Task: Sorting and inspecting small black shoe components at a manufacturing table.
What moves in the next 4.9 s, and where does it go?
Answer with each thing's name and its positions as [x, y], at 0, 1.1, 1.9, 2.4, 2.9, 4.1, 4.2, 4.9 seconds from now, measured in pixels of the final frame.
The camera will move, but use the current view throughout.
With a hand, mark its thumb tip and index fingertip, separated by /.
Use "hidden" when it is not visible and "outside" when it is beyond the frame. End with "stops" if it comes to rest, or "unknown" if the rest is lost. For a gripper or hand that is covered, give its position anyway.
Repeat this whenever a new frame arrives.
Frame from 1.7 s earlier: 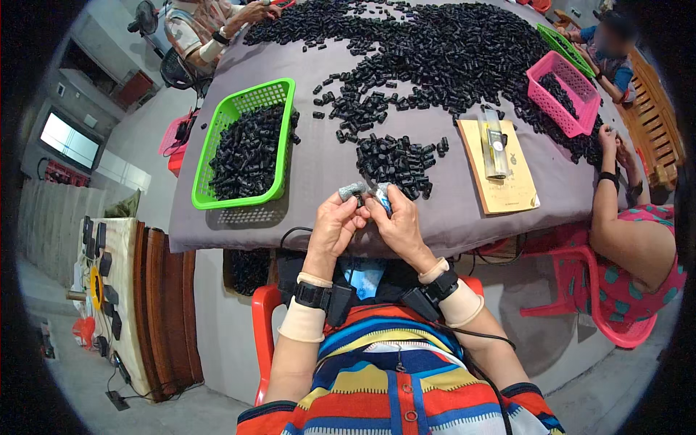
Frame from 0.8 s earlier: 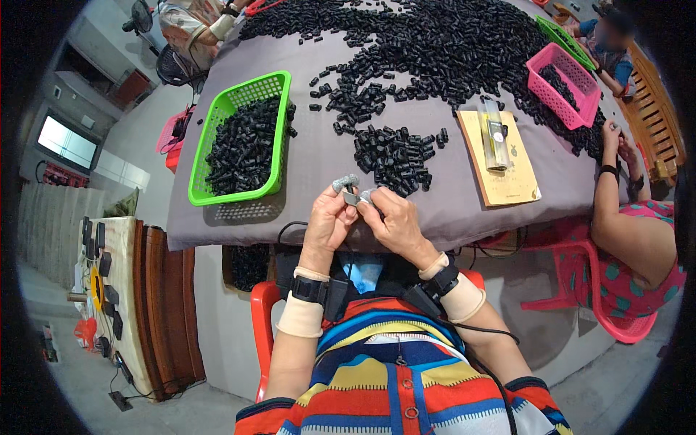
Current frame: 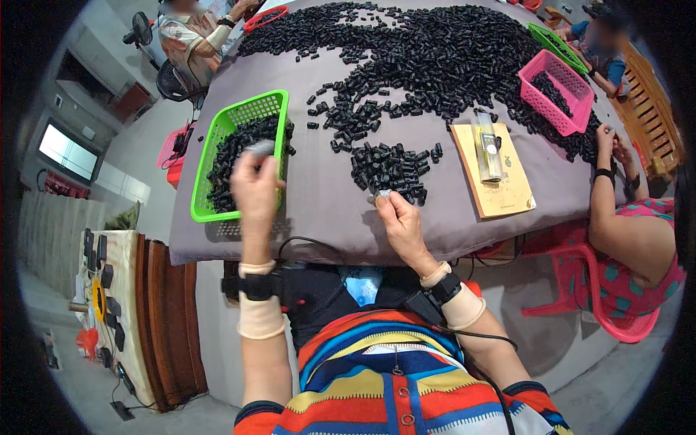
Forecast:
small trimming knife: [374, 191] [373, 196] [362, 207] [359, 208] [357, 208] [357, 208] [357, 208] [386, 187]
small black plastic component: hidden [365, 202] [355, 206] [352, 207] [351, 208] [349, 207] [349, 206] hidden
left hand: [275, 157]/[268, 144] [365, 205]/[368, 193] [347, 204]/[353, 194] [347, 205]/[352, 192] [347, 207]/[352, 194] [347, 207]/[352, 196] [346, 206]/[352, 195] [264, 158]/[255, 146]
right hand: [378, 200]/[382, 210] [381, 199]/[382, 211] [366, 216]/[374, 217] [363, 217]/[372, 218] [364, 216]/[370, 218] [361, 218]/[370, 220] [360, 217]/[369, 220] [387, 193]/[390, 211]

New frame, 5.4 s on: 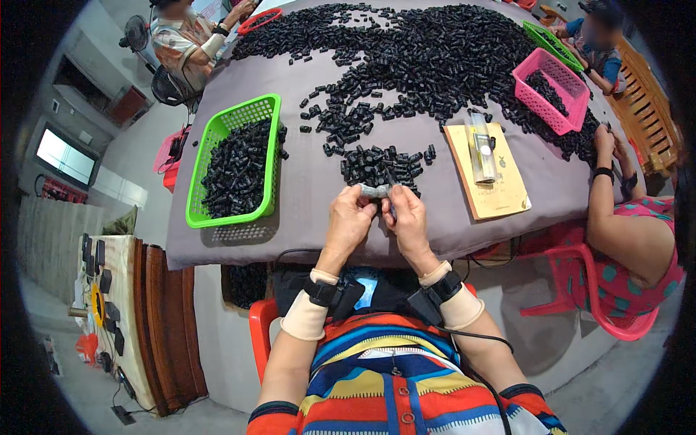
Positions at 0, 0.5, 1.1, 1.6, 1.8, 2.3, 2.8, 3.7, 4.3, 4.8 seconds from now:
small trimming knife: [390, 185] [389, 191] [360, 201] [351, 210] [350, 210] [350, 209] [348, 208] [350, 206] [349, 209] [378, 192]
small black plastic component: hidden [372, 202] [351, 204] [344, 210] [343, 210] [343, 209] [341, 208] [342, 205] [342, 208] hidden
left hand: [371, 202]/[368, 195] [369, 205]/[369, 196] [346, 204]/[349, 195] [340, 206]/[344, 193] [339, 206]/[345, 194] [340, 206]/[345, 198] [340, 205]/[347, 197] [342, 209]/[349, 200] [340, 206]/[346, 199] [299, 187]/[298, 175]
right hand: [396, 186]/[389, 206] [396, 185]/[389, 203] [366, 209]/[374, 216] [356, 220]/[364, 220] [356, 221]/[363, 220] [353, 218]/[362, 221] [350, 217]/[359, 220] [351, 214]/[361, 216] [352, 218]/[361, 219] [378, 200]/[384, 212]

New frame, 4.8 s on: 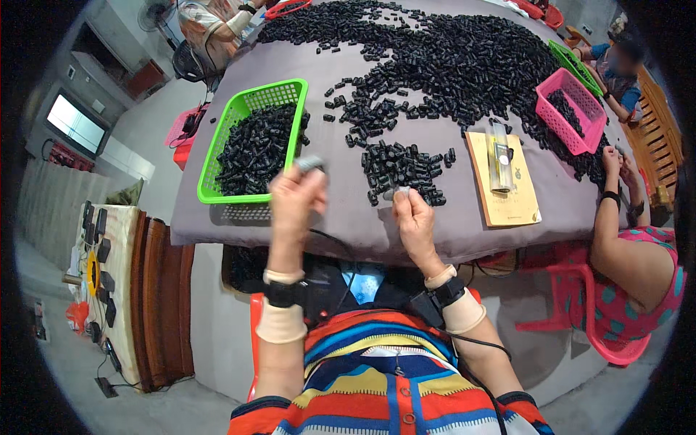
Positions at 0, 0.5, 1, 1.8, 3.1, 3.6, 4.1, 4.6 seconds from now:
small trimming knife: [397, 188] [396, 187] [392, 189] [372, 201] [366, 202] stops
left hand: [321, 173]/[320, 161] [366, 203]/[373, 196] [362, 189]/[365, 188] [357, 196]/[363, 183] [357, 198]/[363, 187] stops
right hand: [397, 196]/[400, 209] [400, 191]/[398, 209] [393, 195]/[395, 207] [377, 207]/[385, 212] [370, 211]/[378, 213] [367, 210]/[375, 214] stops

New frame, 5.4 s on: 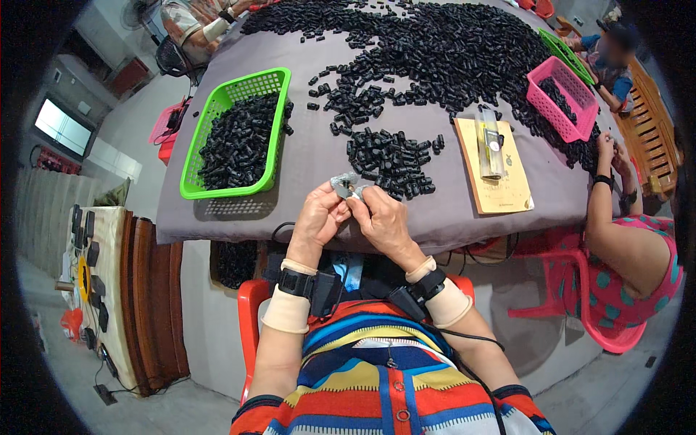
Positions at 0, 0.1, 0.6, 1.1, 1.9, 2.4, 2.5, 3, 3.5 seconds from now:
small trimming knife: [352, 189] [354, 189] [382, 178] [390, 174] [378, 177] [366, 180] [365, 179] [353, 193] [353, 192]
left hand: [343, 187]/[351, 178] [342, 188]/[350, 179] [274, 146]/[269, 136] [364, 180]/[369, 171] [354, 184]/[343, 174] [347, 185]/[352, 175] [345, 184]/[352, 176] [341, 189]/[349, 178] [340, 189]/[348, 177]
right hand: [353, 200]/[363, 204] [353, 198]/[364, 201] [380, 185]/[383, 195] [392, 177]/[389, 196] [381, 185]/[381, 198] [372, 190]/[377, 199] [373, 189]/[378, 199] [357, 204]/[364, 204] [355, 203]/[364, 205]

